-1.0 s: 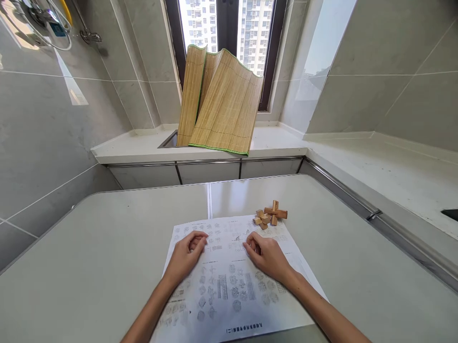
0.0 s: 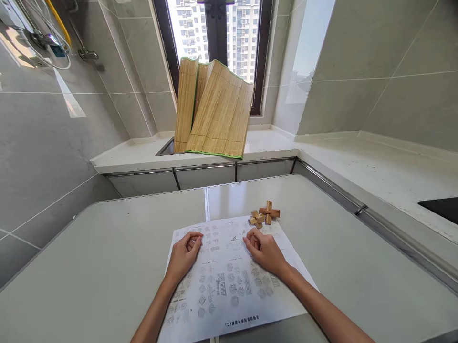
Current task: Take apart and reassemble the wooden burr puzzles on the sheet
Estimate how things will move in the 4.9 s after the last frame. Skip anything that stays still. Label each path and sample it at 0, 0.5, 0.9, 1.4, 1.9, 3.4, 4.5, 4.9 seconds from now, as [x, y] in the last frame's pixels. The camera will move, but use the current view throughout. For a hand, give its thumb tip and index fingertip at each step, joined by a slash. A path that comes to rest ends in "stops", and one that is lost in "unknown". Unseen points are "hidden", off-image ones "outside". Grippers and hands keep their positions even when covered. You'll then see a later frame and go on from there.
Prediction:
dark wooden burr puzzle slat with closed slot: [269, 212] [268, 212] [268, 212] [272, 206] [222, 261] [219, 259] [225, 263] [225, 254]
left hand: [202, 238]/[203, 239] [201, 237]/[203, 238] [200, 237]/[202, 239] [203, 237]/[204, 239] [229, 286]/[223, 241] [230, 279]/[223, 244] [237, 294]/[225, 239] [226, 279]/[220, 233]
right hand: [245, 239]/[249, 245] [276, 213]/[278, 220] [276, 211]/[280, 214] [276, 211]/[276, 215] [231, 256]/[233, 263] [228, 258]/[229, 263] [232, 251]/[241, 267] [235, 252]/[238, 265]

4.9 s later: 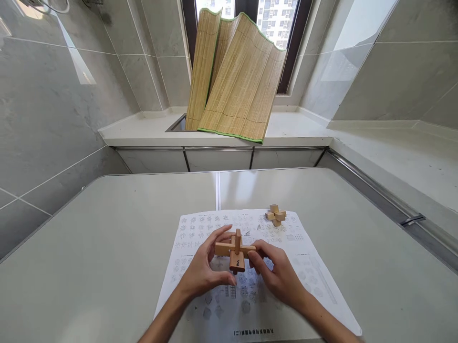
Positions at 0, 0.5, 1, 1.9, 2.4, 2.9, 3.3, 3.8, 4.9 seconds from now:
dark wooden burr puzzle slat with closed slot: [235, 250] [235, 249] [235, 250] [235, 251] [237, 247] [235, 249] [241, 257] [214, 228] [238, 246]
dark notched wooden slat: hidden hidden hidden hidden hidden hidden hidden [250, 250] [242, 265]
left hand: [240, 287]/[231, 226] [241, 276]/[230, 228] [241, 278]/[230, 230] [242, 279]/[232, 232] [246, 280]/[234, 236] [241, 274]/[232, 233] [250, 288]/[240, 240] [218, 241]/[209, 220] [248, 283]/[232, 235]
right hand: [250, 252]/[252, 265] [251, 254]/[251, 264] [250, 251]/[247, 259] [248, 254]/[244, 255] [249, 251]/[245, 248] [249, 252]/[244, 243] [243, 275]/[243, 237] [244, 269]/[247, 229] [251, 246]/[247, 249]

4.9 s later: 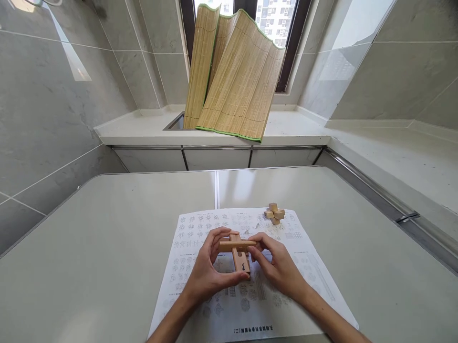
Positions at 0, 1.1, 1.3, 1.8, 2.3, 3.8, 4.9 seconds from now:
dark wooden burr puzzle slat with closed slot: [238, 245] [239, 239] [240, 240] [241, 239] [240, 241] [256, 260] [226, 226]
dark notched wooden slat: hidden [229, 249] [232, 249] [233, 249] [232, 250] [234, 267] [199, 243]
left hand: [248, 281]/[231, 234] [239, 247]/[237, 242] [239, 246]/[238, 245] [239, 246]/[238, 242] [237, 246]/[236, 243] [241, 260]/[239, 240] [207, 238]/[208, 220]
right hand: [250, 245]/[247, 247] [254, 249]/[248, 246] [253, 250]/[248, 248] [253, 249]/[249, 249] [250, 252]/[246, 252] [255, 237]/[250, 240] [250, 244]/[244, 245]

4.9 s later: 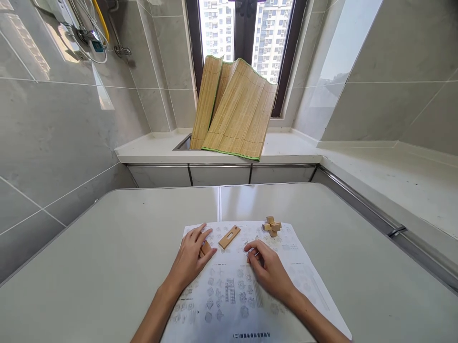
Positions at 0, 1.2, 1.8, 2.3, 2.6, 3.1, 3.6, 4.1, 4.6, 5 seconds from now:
dark wooden burr puzzle slat with closed slot: [229, 237] [223, 240] [216, 239] [205, 228] stops
dark notched wooden slat: [205, 249] hidden hidden [192, 241] stops
light wooden burr puzzle block with marked end: [271, 226] [271, 226] [271, 226] [272, 226] [268, 228] [244, 246] [241, 248] [242, 247] [243, 249] [243, 253]
left hand: [212, 248]/[212, 231] [233, 251]/[225, 240] [222, 241]/[219, 231] [230, 245]/[230, 235] [242, 259]/[247, 256] [247, 256]/[245, 237] [245, 260]/[239, 237] [247, 262]/[239, 235] [244, 262]/[240, 234] [243, 267]/[247, 240]
right hand: [251, 254]/[245, 254] [249, 254]/[244, 256] [249, 253]/[245, 256] [272, 229]/[275, 225] [270, 227]/[269, 227] [256, 243]/[253, 249] [246, 257]/[244, 244] [245, 259]/[248, 242] [247, 258]/[243, 242] [251, 263]/[243, 241]

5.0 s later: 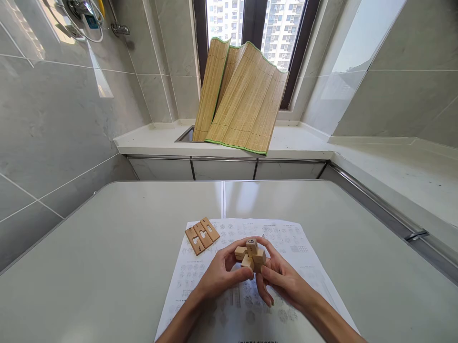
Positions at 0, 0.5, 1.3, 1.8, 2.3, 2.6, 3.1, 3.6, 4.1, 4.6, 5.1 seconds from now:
light wooden burr puzzle block with marked end: [251, 254] [244, 247] [255, 240] [253, 241] [238, 259] [251, 242] [253, 244] [257, 261] [253, 262] [249, 261] [244, 260]
light notched wooden block: hidden hidden [232, 247] [232, 247] [233, 247] [233, 247] [233, 247] [247, 263] [242, 260] [242, 260] [237, 260]
light notched wooden block: hidden hidden [244, 243] [242, 244] [238, 234] [219, 232] [235, 253] [237, 260] [235, 261] [235, 261] [230, 261]
left hand: [254, 272]/[256, 240] [255, 265]/[249, 241] [240, 257]/[233, 237] [241, 247]/[242, 245] [231, 241]/[231, 243] [219, 236]/[216, 239] [235, 261]/[229, 262] [248, 282]/[249, 244] [245, 279]/[244, 247] [246, 280]/[245, 247] [239, 274]/[238, 243]
right hand: [261, 266]/[250, 241] [254, 256]/[249, 255] [262, 247]/[255, 245] [260, 247]/[254, 246] [249, 264]/[245, 263] [257, 250]/[256, 251] [259, 252]/[264, 253] [261, 272]/[251, 249] [256, 275]/[247, 253] [254, 279]/[244, 258] [255, 277]/[245, 249]

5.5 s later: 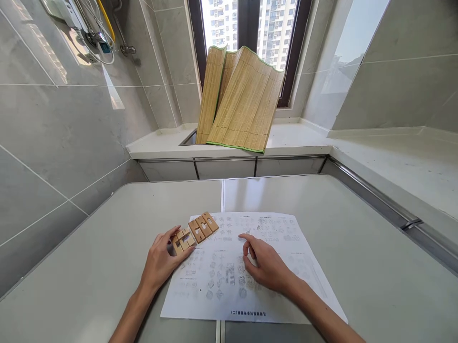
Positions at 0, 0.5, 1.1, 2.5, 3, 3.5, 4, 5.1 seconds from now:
dark wooden burr puzzle slat with closed slot: [210, 222] [210, 222] [212, 223] [257, 231] [257, 227] [252, 228] stops
dark notched wooden slat: [203, 227] [203, 227] [205, 226] [236, 233] stops
dark notched wooden slat: [196, 232] [196, 232] hidden [230, 238] [229, 229] [243, 236] stops
left hand: [192, 247]/[182, 229] [200, 246]/[188, 223] [210, 236]/[211, 222] [232, 244]/[233, 227] [231, 234]/[229, 240] [242, 236]/[241, 251] stops
right hand: [248, 258]/[239, 240] [249, 257]/[240, 242] [248, 255]/[240, 242] [263, 239]/[259, 227] [260, 230]/[259, 235] [255, 235]/[248, 226] [256, 239]/[248, 223] [256, 240]/[248, 223]

